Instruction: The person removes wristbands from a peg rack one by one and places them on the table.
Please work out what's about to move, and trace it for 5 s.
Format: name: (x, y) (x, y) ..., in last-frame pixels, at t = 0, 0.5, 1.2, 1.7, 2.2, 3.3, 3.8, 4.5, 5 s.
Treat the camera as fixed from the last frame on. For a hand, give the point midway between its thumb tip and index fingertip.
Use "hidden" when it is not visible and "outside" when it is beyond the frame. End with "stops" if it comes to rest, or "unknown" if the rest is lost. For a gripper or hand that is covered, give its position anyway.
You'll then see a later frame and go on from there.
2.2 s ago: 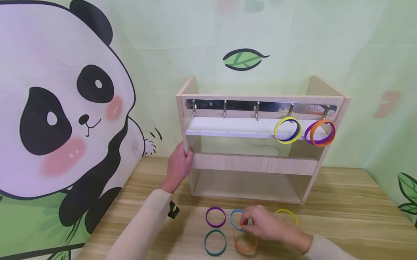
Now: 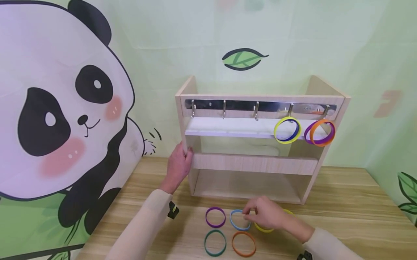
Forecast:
right hand: (238, 209) (245, 198) (260, 177) (276, 157) (289, 135) (285, 121) stops

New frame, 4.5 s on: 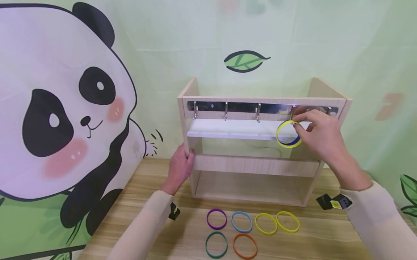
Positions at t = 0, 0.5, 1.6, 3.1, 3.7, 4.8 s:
yellow wristband: (289, 134) (291, 135) (292, 148) (284, 220) (277, 241) (273, 247)
right hand: (286, 123) (287, 124) (287, 136) (272, 202) (265, 221) (260, 227)

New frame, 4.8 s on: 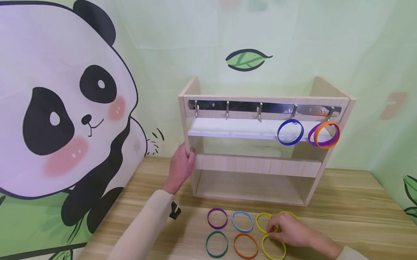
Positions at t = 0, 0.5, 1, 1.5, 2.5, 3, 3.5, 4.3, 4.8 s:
right hand: (260, 227) (262, 223) (265, 209) (273, 191) (285, 148) (288, 129) (286, 123) stops

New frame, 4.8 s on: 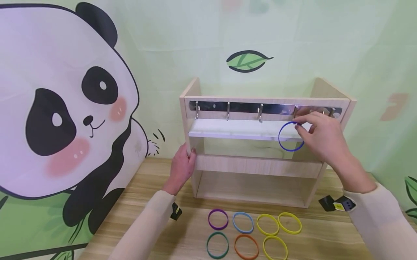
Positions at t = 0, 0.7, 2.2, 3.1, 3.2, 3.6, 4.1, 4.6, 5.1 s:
dark blue wristband: (292, 136) (294, 137) (305, 185) (318, 210) (318, 213) (319, 221) (319, 225) stops
right hand: (287, 125) (290, 125) (296, 172) (306, 195) (307, 197) (307, 205) (306, 208) (304, 206) (304, 203)

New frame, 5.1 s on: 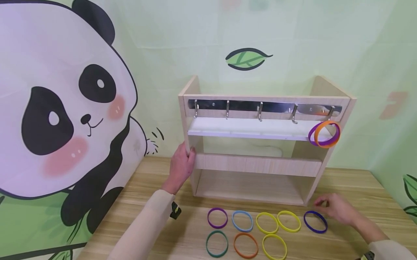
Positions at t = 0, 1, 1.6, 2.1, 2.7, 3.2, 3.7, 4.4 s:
right hand: (304, 201) (313, 172) (323, 151) (331, 137) (327, 128) (321, 126) stops

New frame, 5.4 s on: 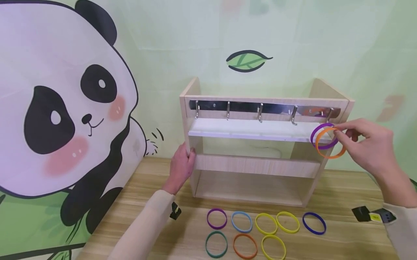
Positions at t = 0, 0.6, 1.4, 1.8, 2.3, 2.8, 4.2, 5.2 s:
orange wristband: (330, 143) (328, 167) (320, 206) (312, 226) (309, 242) (304, 246) (300, 246) (300, 246)
right hand: (323, 129) (318, 155) (304, 189) (296, 207) (293, 222) (289, 227) (285, 222) (304, 178)

